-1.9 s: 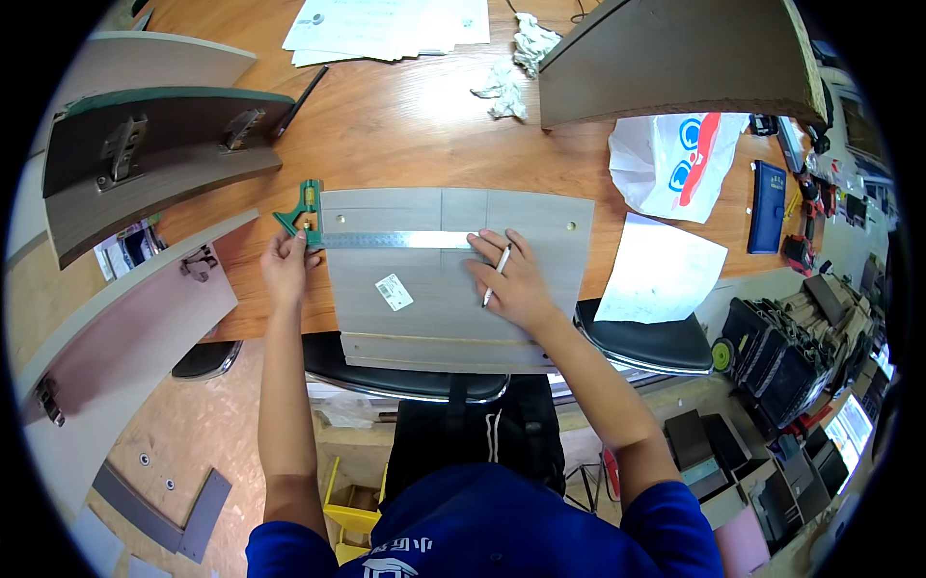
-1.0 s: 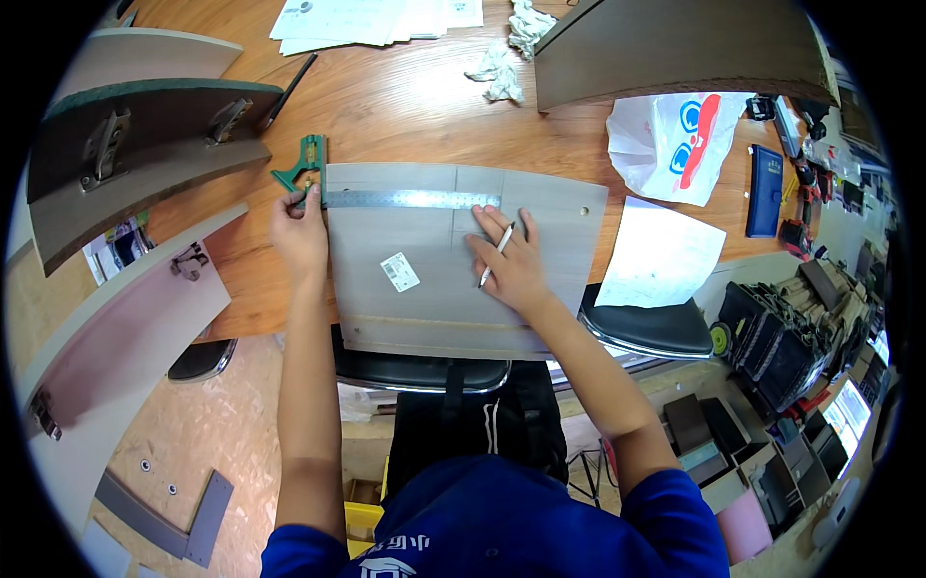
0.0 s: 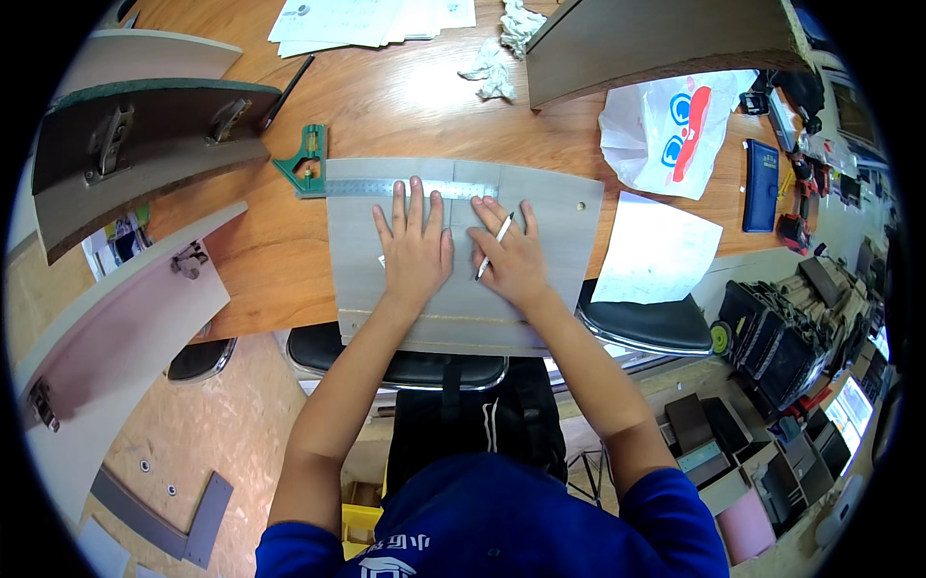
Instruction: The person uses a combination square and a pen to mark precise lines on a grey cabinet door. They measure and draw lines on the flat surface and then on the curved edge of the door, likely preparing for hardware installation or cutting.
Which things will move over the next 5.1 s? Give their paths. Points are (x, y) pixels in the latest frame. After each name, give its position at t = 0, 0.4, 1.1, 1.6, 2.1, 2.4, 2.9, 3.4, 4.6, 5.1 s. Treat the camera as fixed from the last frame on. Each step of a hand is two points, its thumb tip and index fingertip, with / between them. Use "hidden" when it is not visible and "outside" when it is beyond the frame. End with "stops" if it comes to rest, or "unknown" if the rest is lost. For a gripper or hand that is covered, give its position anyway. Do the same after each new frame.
left hand: (445, 234)/(436, 194) (444, 237)/(435, 196) (450, 233)/(435, 193) (446, 227)/(430, 187) (447, 231)/(434, 189) (447, 230)/(435, 189) (408, 223)/(384, 188) (303, 176)/(298, 177) (307, 177)/(301, 181) (315, 197)/(286, 186)

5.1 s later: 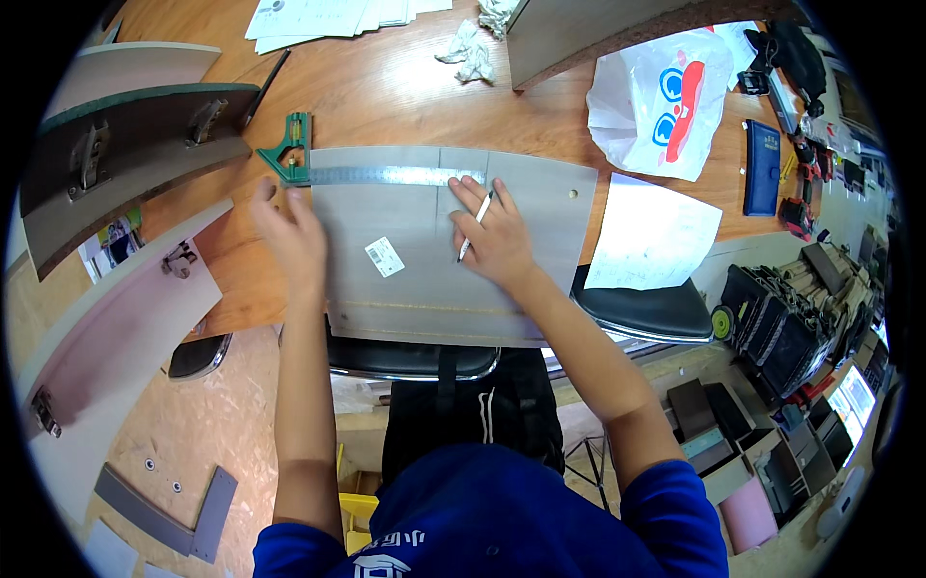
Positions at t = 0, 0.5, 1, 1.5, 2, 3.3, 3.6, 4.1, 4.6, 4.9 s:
left hand: (297, 191)/(267, 182) (403, 219)/(387, 181) (405, 216)/(386, 176) (406, 217)/(386, 180) (406, 218)/(391, 181) (435, 217)/(413, 177) (438, 216)/(415, 175) unknown
right hand: (461, 232)/(461, 222) (460, 234)/(461, 225) (462, 234)/(461, 225) (459, 237)/(460, 228) (457, 237)/(456, 226) (454, 237)/(457, 229) (455, 235)/(458, 228) (456, 234)/(456, 227) (455, 229)/(456, 219) (454, 220)/(452, 204)

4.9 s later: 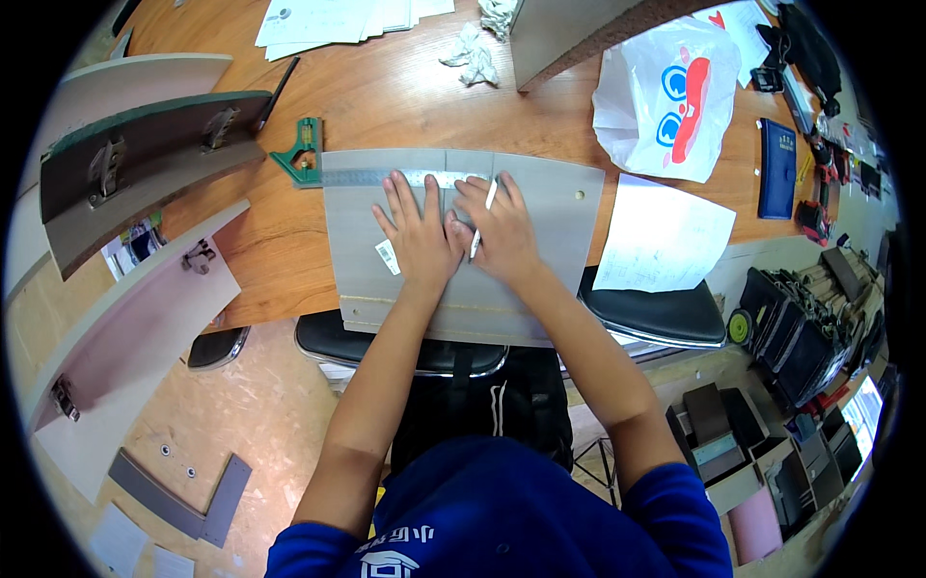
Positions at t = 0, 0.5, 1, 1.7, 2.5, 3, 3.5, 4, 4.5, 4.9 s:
white pen: (483, 218) (486, 199) (497, 218) (500, 216) (497, 217) (492, 222) (489, 221) (495, 219) (496, 211) (493, 211)
left hand: (452, 214)/(429, 177) (451, 214)/(429, 179) (392, 215)/(366, 187) (301, 171)/(302, 175) (311, 175)/(298, 175) (298, 171)/(273, 165) (323, 179)/(299, 163) (355, 181)/(298, 153) (361, 171)/(300, 147) (359, 169)/(297, 145)
right hand: (462, 221)/(460, 205) (472, 211)/(459, 191) (489, 229)/(480, 215) (492, 225)/(486, 218) (488, 227)/(491, 222) (485, 231)/(485, 225) (482, 231)/(483, 225) (486, 228)/(487, 222) (490, 220)/(488, 215) (487, 218)/(487, 215)

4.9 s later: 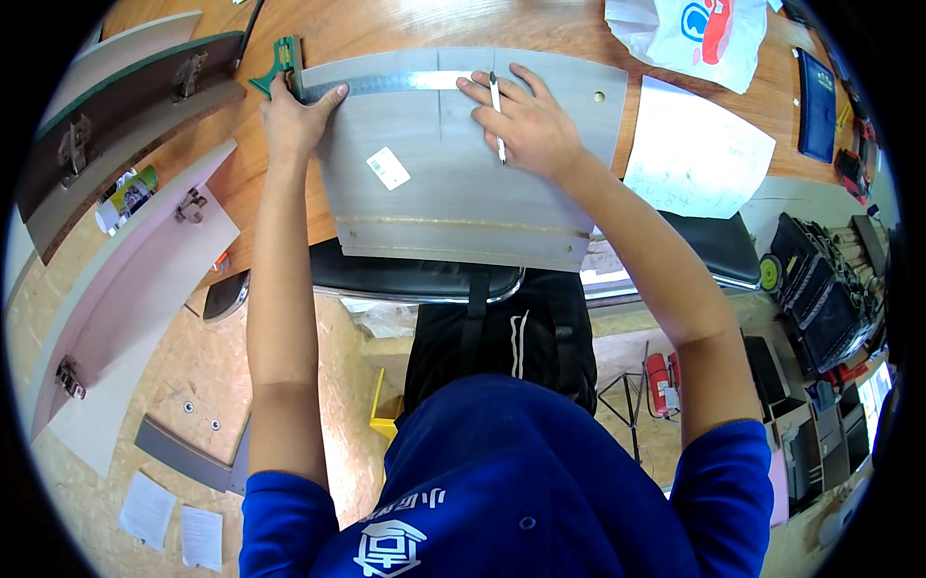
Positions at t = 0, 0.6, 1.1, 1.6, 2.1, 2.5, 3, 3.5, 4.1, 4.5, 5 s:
white pen: (498, 117) (499, 116) (500, 118) (492, 124) (494, 127) (475, 72) (354, 64) (346, 62) (492, 59) (405, 55) (494, 54)
left hand: (347, 89)/(279, 76) (348, 90)/(279, 77) (348, 91)/(282, 76) (345, 97)/(279, 80) (353, 101)/(278, 84) (366, 99)/(286, 80) stops
right hand: (492, 125)/(491, 121) (492, 125)/(493, 123) (494, 127)/(491, 122) (488, 133)/(488, 127) (486, 138)/(490, 133) (438, 79)/(436, 57) (343, 76)/(342, 72) (335, 73)/(338, 70) (477, 66)/(477, 68) (402, 65)/(406, 63) (479, 65)/(478, 63)

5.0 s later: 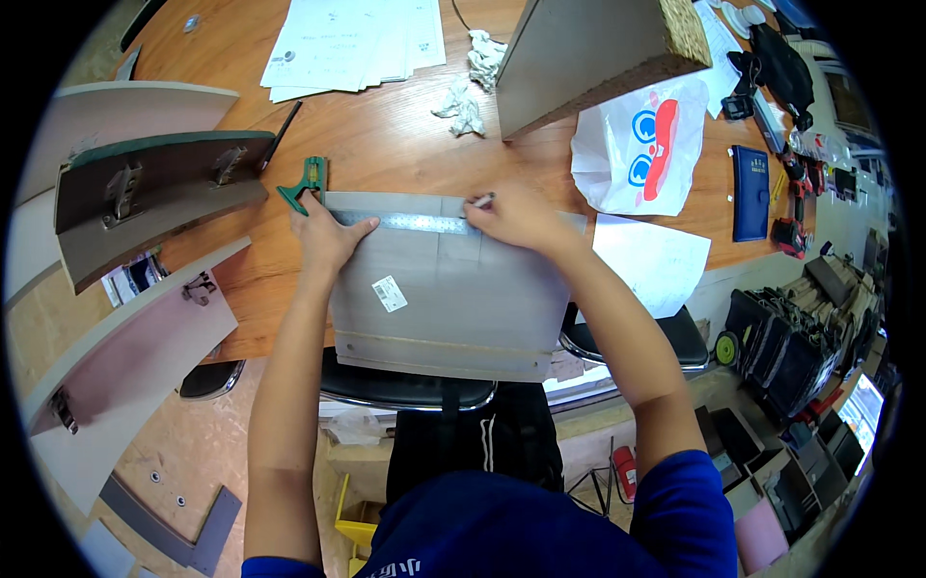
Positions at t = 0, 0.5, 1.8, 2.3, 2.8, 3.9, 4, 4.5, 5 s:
white pen: (482, 201) (505, 207) (483, 201) (535, 207) (482, 233) (475, 243) stops
left hand: (373, 222)/(304, 193) (373, 222)/(303, 193) (373, 221)/(302, 193) (369, 222)/(300, 195) (364, 223)/(299, 194) (369, 223)/(300, 193) (370, 222)/(301, 192) (401, 244)/(371, 207) (445, 268)/(432, 229)
right hand: (470, 211)/(468, 208) (491, 214)/(490, 213) (474, 210)/(478, 211) (521, 214)/(514, 200) (494, 260)/(478, 245) (493, 273)/(476, 256) (493, 272)/(477, 256) (492, 271)/(483, 258) (492, 273)/(485, 260)

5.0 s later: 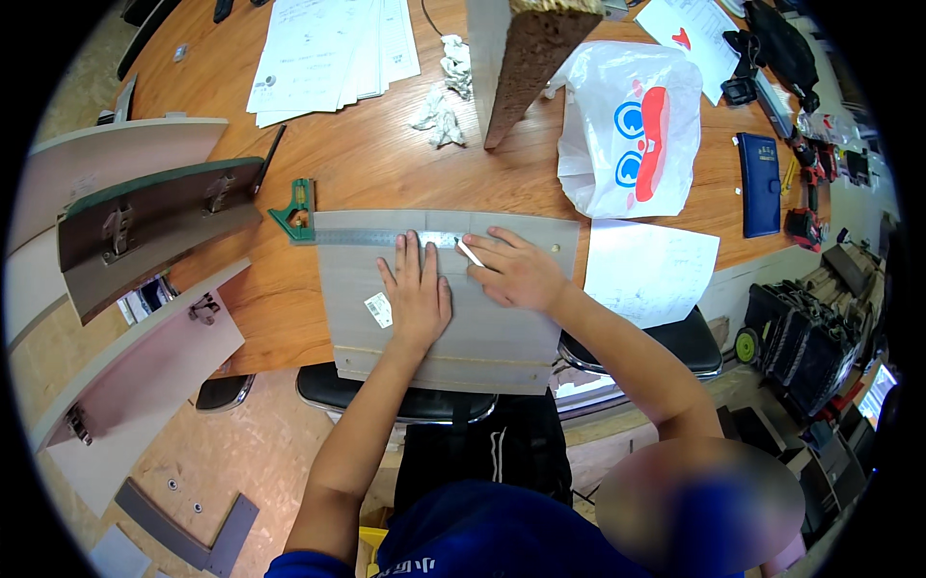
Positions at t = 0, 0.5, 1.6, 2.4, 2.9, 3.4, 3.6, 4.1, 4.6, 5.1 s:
green combination square with steel ruler: (352, 236) (351, 237) (351, 238) (350, 241) (352, 237) (353, 235) (352, 234) (358, 233) (358, 227) (315, 302)
white pen: (470, 253) (469, 215) (465, 206) (471, 217) (474, 209) (476, 207) (473, 209) (486, 250) (489, 246) (342, 236)
left hand: (439, 280)/(423, 242) (455, 283)/(440, 245) (463, 283)/(447, 246) (472, 284)/(457, 244) (474, 281)/(461, 242) (477, 277)/(463, 238) (475, 276)/(462, 238) (452, 275)/(441, 245) (306, 213)/(314, 221) (302, 264)/(305, 237)
right hand: (485, 284)/(477, 272) (471, 222)/(463, 210) (446, 217)/(450, 213) (453, 220)/(457, 216) (454, 212)/(457, 207) (455, 210)/(457, 205) (451, 214)/(452, 208) (474, 261)/(455, 250) (479, 256)/(460, 252) (323, 267)/(303, 192)

